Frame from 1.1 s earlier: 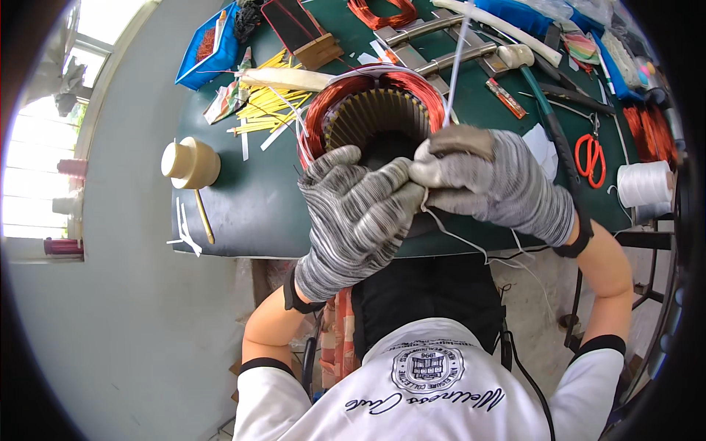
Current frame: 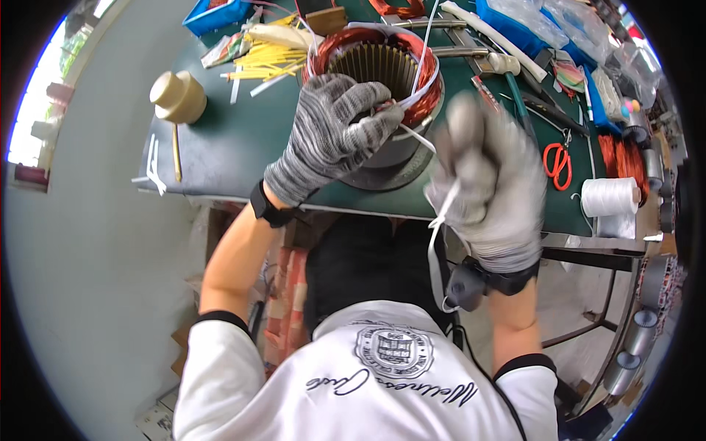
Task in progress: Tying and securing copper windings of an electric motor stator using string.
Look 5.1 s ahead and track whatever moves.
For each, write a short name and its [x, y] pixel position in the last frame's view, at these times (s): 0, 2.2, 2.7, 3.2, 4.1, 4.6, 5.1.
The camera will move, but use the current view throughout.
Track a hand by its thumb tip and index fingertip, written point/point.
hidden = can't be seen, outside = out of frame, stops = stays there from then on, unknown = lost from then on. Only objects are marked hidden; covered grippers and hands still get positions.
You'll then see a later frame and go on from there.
stator with copper windings: [375, 94] [384, 96] [386, 96] [389, 96] [389, 94] [392, 98] [390, 91]
white lacing string: [441, 209] [426, 206] [398, 227] [449, 164] [417, 237] [407, 179] [480, 192]
left hand: [387, 132]/[410, 114] [397, 144]/[404, 104] [399, 139]/[407, 106] [400, 147]/[401, 109] [400, 128]/[403, 93] [411, 134]/[397, 31] [392, 141]/[397, 95]
right hand: [463, 122]/[458, 144] [513, 279]/[510, 266] [459, 141]/[443, 132] [485, 102]/[458, 117] [432, 137]/[440, 93] [442, 173]/[432, 128] [548, 333]/[554, 323]

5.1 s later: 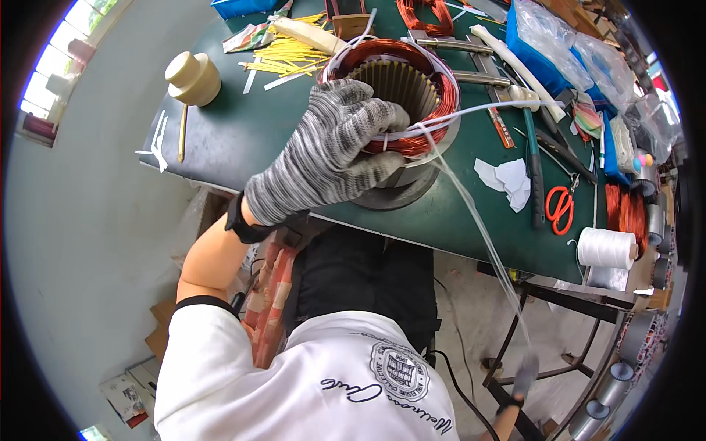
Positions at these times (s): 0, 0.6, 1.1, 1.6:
white lacing string: [474, 215] [420, 171] [365, 251] [430, 230]
left hand: [386, 163]/[398, 118] [397, 161]/[422, 141] [400, 161]/[417, 142] [394, 151]/[405, 124]
right hand: [523, 364]/[531, 355] [414, 174]/[433, 159] [478, 190]/[461, 191] [512, 114]/[488, 124]

